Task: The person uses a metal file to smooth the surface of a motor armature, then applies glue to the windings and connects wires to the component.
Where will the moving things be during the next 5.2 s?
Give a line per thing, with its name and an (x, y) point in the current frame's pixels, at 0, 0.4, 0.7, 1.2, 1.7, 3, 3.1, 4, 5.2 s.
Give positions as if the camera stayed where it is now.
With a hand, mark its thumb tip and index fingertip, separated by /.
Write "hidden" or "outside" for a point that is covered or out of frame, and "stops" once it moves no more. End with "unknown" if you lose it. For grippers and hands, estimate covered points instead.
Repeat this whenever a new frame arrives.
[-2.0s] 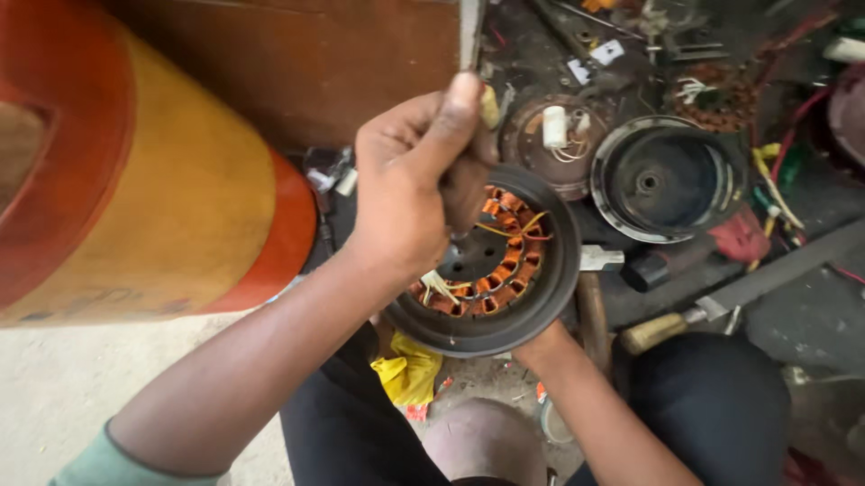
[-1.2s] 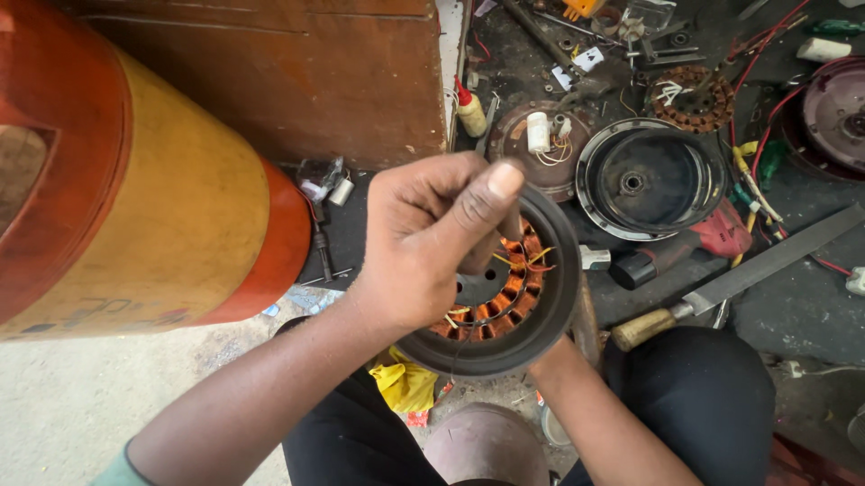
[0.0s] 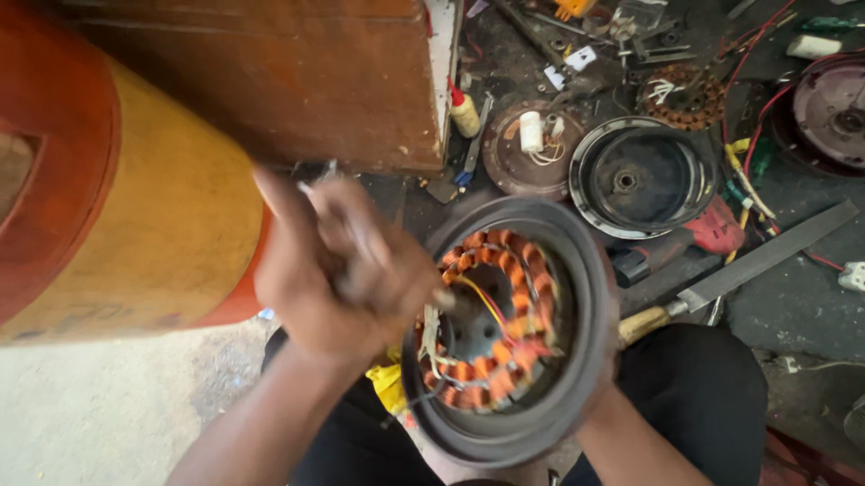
fan motor with copper windings in dark round housing: (507, 331) (471, 275) (462, 265) (485, 267) (478, 285) (467, 273) (467, 272) (477, 267) (473, 250)
left hand: (266, 192)/(380, 269) (403, 141)/(456, 204) (421, 191)/(459, 233) (426, 241)/(473, 257) (412, 251)/(459, 268) (453, 242)/(475, 264) (452, 238)/(474, 261) (467, 214)/(484, 240) (472, 248)/(486, 228)
right hand: (489, 291)/(487, 243) (434, 341)/(420, 313) (468, 290)/(448, 258) (510, 266)/(482, 245) (527, 270)/(483, 259) (554, 248)/(492, 243) (557, 246)/(500, 237) (550, 246)/(529, 230) (520, 280)/(541, 241)

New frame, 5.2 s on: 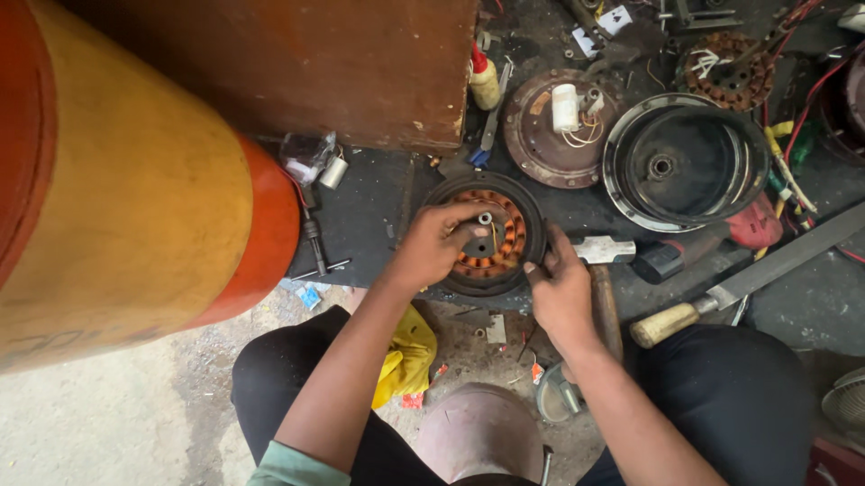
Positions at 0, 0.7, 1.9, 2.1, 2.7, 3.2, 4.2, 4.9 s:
left hand: (481, 233)/(498, 212) (471, 205)/(456, 178) (446, 219)/(430, 176) (423, 207)/(422, 193) (429, 229)/(431, 222) (421, 230)/(419, 223) (406, 252)/(431, 231) (396, 256)/(406, 229)
right hand: (527, 266)/(551, 223) (529, 265)/(548, 222) (532, 261)/(537, 222) (548, 251)/(563, 207) (596, 258)/(611, 222) (589, 251)/(603, 219) (585, 249)/(598, 218) outside

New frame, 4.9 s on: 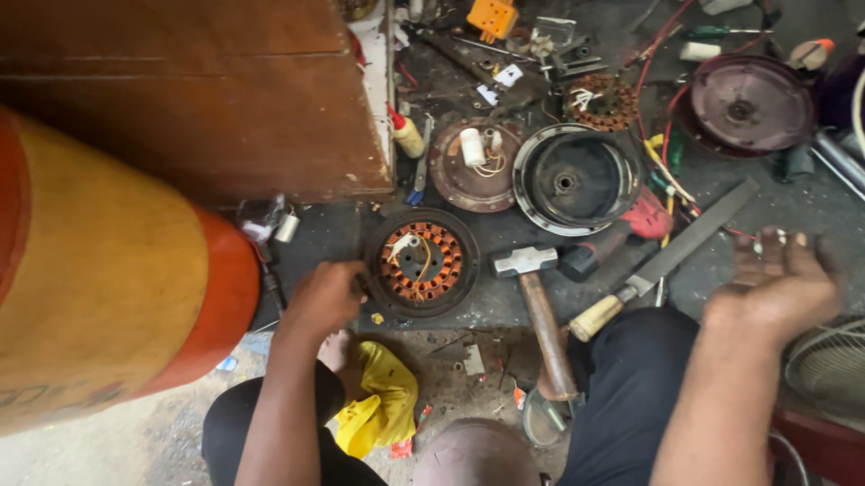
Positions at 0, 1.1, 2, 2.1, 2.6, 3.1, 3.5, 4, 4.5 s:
red and black test cable with taped leads and white plug: (669, 175) (770, 144) (613, 249) (603, 254) (535, 159) (528, 132) (524, 122) (473, 85) (530, 12)
left hand: (360, 299)/(367, 273) (350, 245)/(343, 231) (498, 371)/(503, 348) (425, 362)/(433, 340) (63, 243)/outside outside (312, 242)/(300, 242) (326, 234)/(307, 195) (272, 210)/(237, 180)
right hand: (799, 242)/(826, 233) (819, 89)/(815, 81) (604, 223)/(598, 215) (603, 229)/(594, 219) (675, 203)/(671, 209) (645, 206)/(639, 201) (673, 195)/(671, 194) (735, 86)/(736, 76) (798, 276)/(774, 279)

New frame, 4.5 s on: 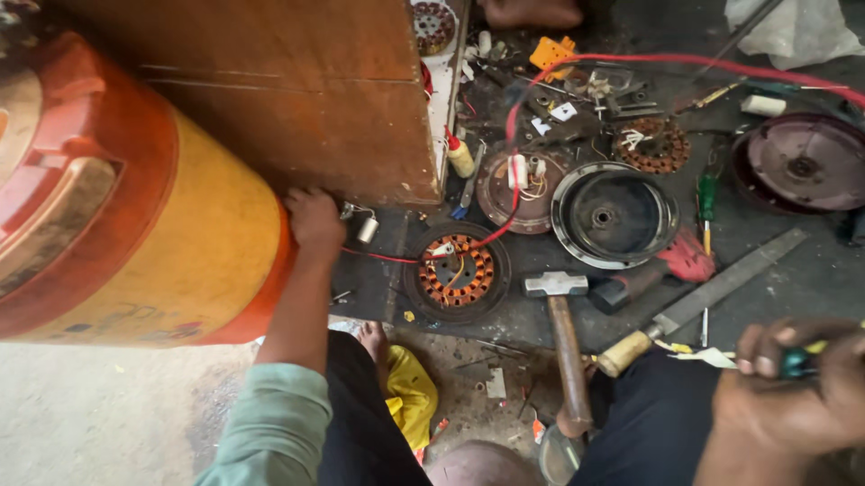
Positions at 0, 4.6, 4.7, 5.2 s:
red and black test cable with taped leads and white plug: (581, 58) (604, 228) (597, 242) (526, 298)
left hand: (332, 209)/(309, 180) (269, 71)/(235, 27) (456, 307)/(446, 292) (418, 321)/(429, 325)
right hand: (843, 337)/(816, 338) (592, 270)/(590, 262) (562, 280)/(560, 277) (463, 399)/(463, 416)

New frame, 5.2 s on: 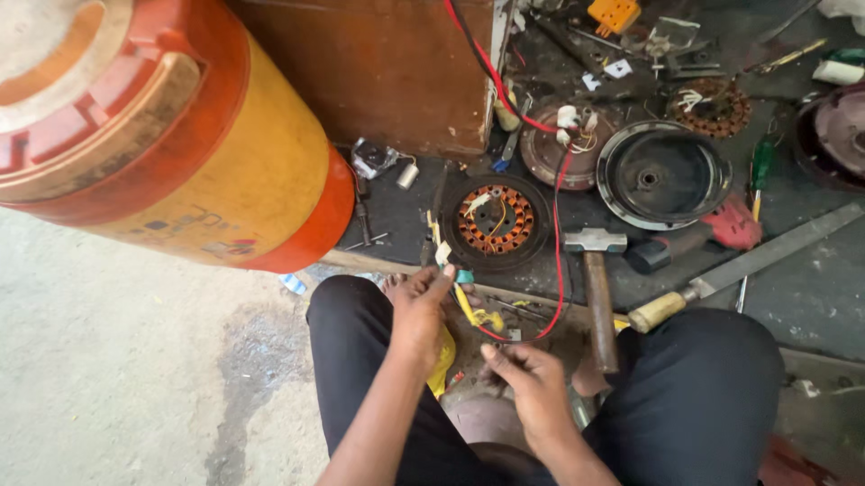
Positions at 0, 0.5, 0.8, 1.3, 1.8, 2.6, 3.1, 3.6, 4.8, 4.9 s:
red and black test cable with taped leads and white plug: (557, 257) (563, 249) (585, 250) (587, 241) stops
left hand: (448, 269)/(459, 274) (484, 305)/(478, 304) (432, 265)/(431, 258) stops
right hand: (485, 347)/(483, 364) (482, 329)/(485, 310) (510, 293)/(516, 272) (510, 306)/(525, 303) (517, 304)/(530, 302) (514, 303)/(528, 302) (520, 305)/(535, 303) stops

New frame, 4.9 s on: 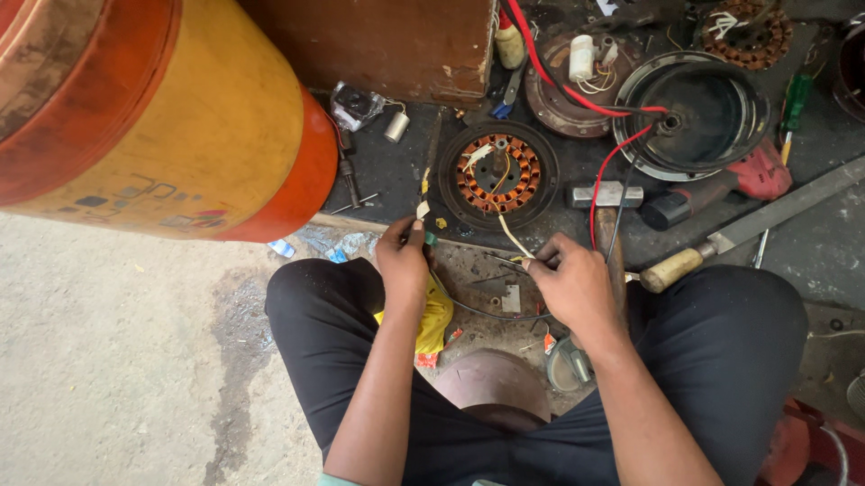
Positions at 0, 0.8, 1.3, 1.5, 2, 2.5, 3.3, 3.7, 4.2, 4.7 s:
right hand: (528, 262)/(542, 261) (529, 264)/(544, 261) (529, 263)/(542, 259) (527, 262)/(541, 260) (519, 265)/(533, 263) (515, 263)/(528, 262) stops

